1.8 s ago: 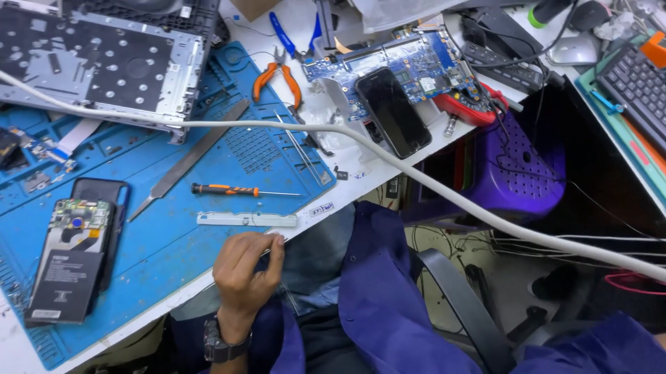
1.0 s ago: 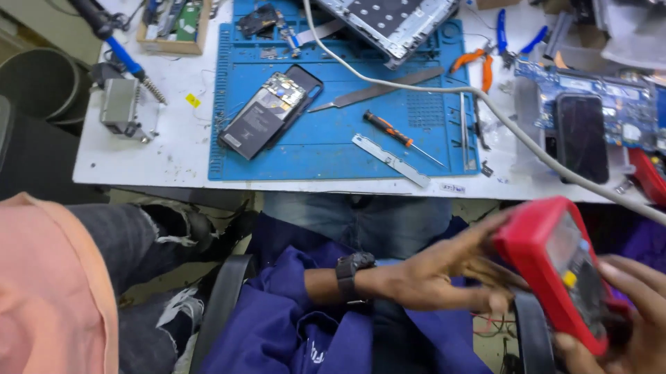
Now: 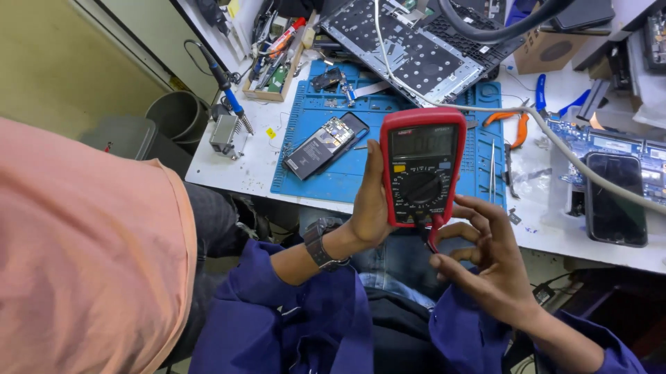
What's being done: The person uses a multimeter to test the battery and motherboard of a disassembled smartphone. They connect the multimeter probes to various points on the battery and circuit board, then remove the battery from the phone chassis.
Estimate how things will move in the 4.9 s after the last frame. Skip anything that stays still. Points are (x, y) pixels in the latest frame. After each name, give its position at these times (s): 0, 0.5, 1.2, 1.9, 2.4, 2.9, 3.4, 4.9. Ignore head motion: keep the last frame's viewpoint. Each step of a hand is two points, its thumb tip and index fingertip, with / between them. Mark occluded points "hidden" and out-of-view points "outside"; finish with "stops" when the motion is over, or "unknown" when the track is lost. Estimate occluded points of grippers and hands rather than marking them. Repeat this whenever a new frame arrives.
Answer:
red digital multimeter: (421, 168) (398, 169) (401, 160) (396, 158) (401, 167) (316, 118) (381, 148) (421, 203)
orange and black screwdriver: (422, 172) (422, 172) (422, 172) (422, 172) (422, 172) (425, 176) (461, 146) (461, 146)
opened smartphone with battery and back cover: (325, 145) (325, 145) (325, 145) (325, 145) (325, 145) (325, 145) (325, 145) (351, 154)
left hand: (368, 145)/(441, 142) (367, 149)/(416, 157) (382, 146)/(408, 159) (377, 143)/(404, 157) (374, 148)/(425, 166) (280, 111)/(358, 128) (346, 143)/(386, 148) (364, 175)/(326, 123)
right hand: (434, 258)/(460, 196) (398, 191)/(397, 174) (406, 175)/(397, 168) (391, 172)/(393, 169) (425, 170)/(430, 167) (413, 195)/(422, 175) (403, 235)/(429, 187) (411, 227)/(406, 210)

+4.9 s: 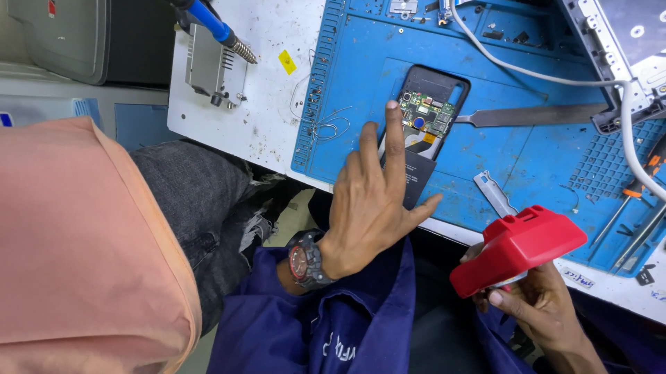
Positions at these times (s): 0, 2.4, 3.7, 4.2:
red digital multimeter: (515, 252) (357, 65) (633, 339) (619, 264)
left hand: (436, 188)/(391, 110) (322, 36)/(357, 38) (520, 333)/(539, 333) (530, 277)/(570, 237)

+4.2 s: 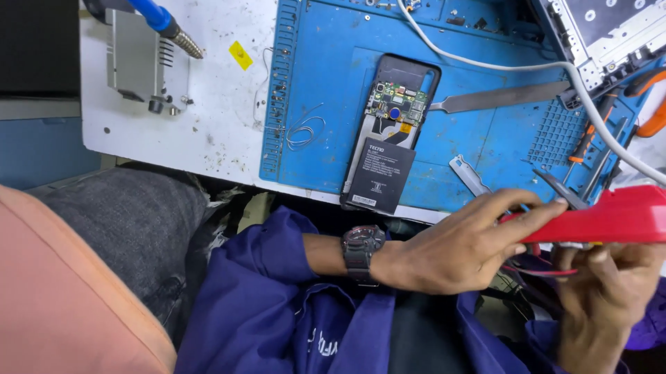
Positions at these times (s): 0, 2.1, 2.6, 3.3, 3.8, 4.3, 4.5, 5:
red digital multimeter: (593, 223) (573, 158) (573, 158) (573, 158) (573, 158) (573, 158) (593, 147) (589, 150)
red multimeter probe: hidden (455, 347) (389, 266) (381, 222) (376, 204) (373, 181) (384, 194) (386, 193)
black multimeter probe: hidden outside (569, 292) (481, 239) (469, 234) (604, 216) (665, 208) outside
left hand: (523, 249)/(561, 207) (468, 336)/(474, 330) (407, 296)/(417, 262) (407, 229)/(407, 219) (399, 204)/(411, 190) (383, 192)/(402, 179) (393, 200)/(412, 189) (395, 204)/(413, 192)
right hand: (609, 252)/(606, 209) (500, 368)/(590, 339) (520, 254)/(531, 240) (456, 227)/(472, 221) (441, 220)/(454, 209) outside/(643, 239) outside (652, 165)/outside

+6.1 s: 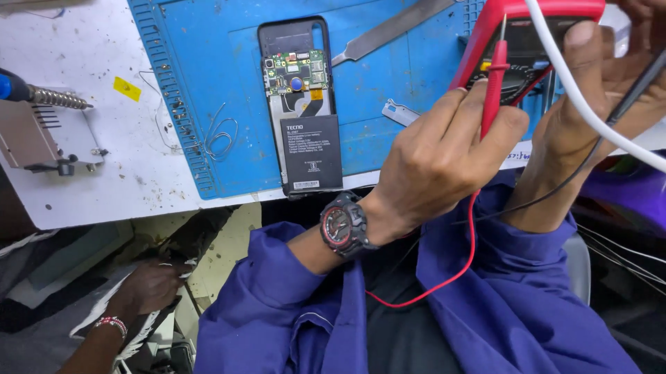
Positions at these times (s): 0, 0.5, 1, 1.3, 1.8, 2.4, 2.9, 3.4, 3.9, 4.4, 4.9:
red digital multimeter: (520, 52) (511, 66) (511, 69) (511, 68) (514, 66) (475, 86) stops
red multimeter probe: (491, 104) (499, 110) (479, 123) (499, 121) (506, 128) (511, 155) (530, 290) (224, 205) (211, 141) (220, 117) (220, 117)
black multimeter probe: (637, 91) (630, 95) (632, 100) (630, 103) (633, 103) (650, 139) (613, 241) (464, 200) (396, 106) (384, 91) (380, 92)
left hand: (495, 95)/(500, 124) (500, 104)/(502, 131) (501, 119)/(484, 139) (505, 120)/(497, 139) (516, 130)/(507, 151) (555, 181)/(538, 150) (602, 354)/(597, 284) (275, 175)/(261, 170) (243, 109)/(238, 91) (245, 95)/(246, 85) (246, 93)/(248, 85)
right hand: (590, 19)/outside (588, 39)/(609, 28) (587, 46)/(609, 33) (588, 49)/(604, 31) (600, 52)/(607, 34) outside (590, 216)/(608, 193) (433, 181)/(455, 162) (363, 101)/(378, 80) (353, 93)/(366, 80) (353, 88)/(365, 82)

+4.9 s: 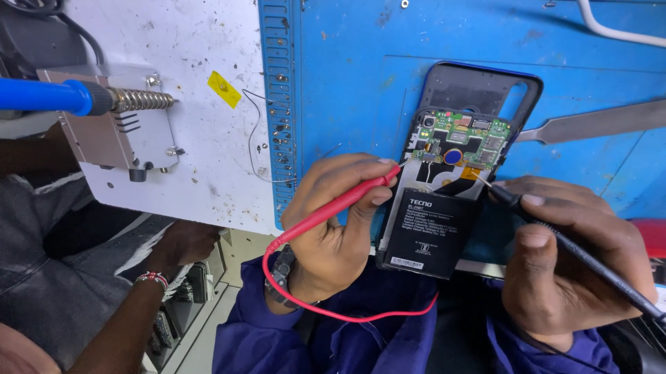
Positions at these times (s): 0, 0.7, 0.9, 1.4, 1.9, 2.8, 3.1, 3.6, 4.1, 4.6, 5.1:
black multimeter probe: (572, 247) (564, 251) (534, 249) (510, 247) (509, 248) (511, 250) (511, 249) (524, 251) (545, 233) (549, 226) (543, 224)
right hand: (534, 227)/(542, 202) (525, 215)/(531, 200) (487, 217)/(494, 198) (469, 212)/(476, 197) (468, 210)/(475, 197) (464, 213)/(472, 194) (464, 213)/(473, 194) (467, 218)/(477, 198) (494, 209)/(515, 197) (492, 196)/(503, 190) (488, 195)/(498, 186)

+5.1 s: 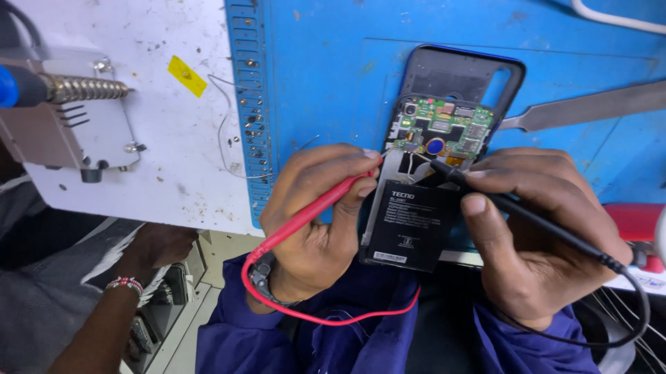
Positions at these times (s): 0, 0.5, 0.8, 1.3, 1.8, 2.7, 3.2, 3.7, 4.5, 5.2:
right hand: (470, 185)/(480, 175) (475, 189)/(476, 182) (473, 192)/(475, 184) (470, 195)/(480, 178) (472, 198)/(482, 172) (463, 194)/(473, 168) (464, 198)/(473, 169) (464, 196)/(475, 167) (466, 200)/(469, 172) (461, 196)/(469, 172)

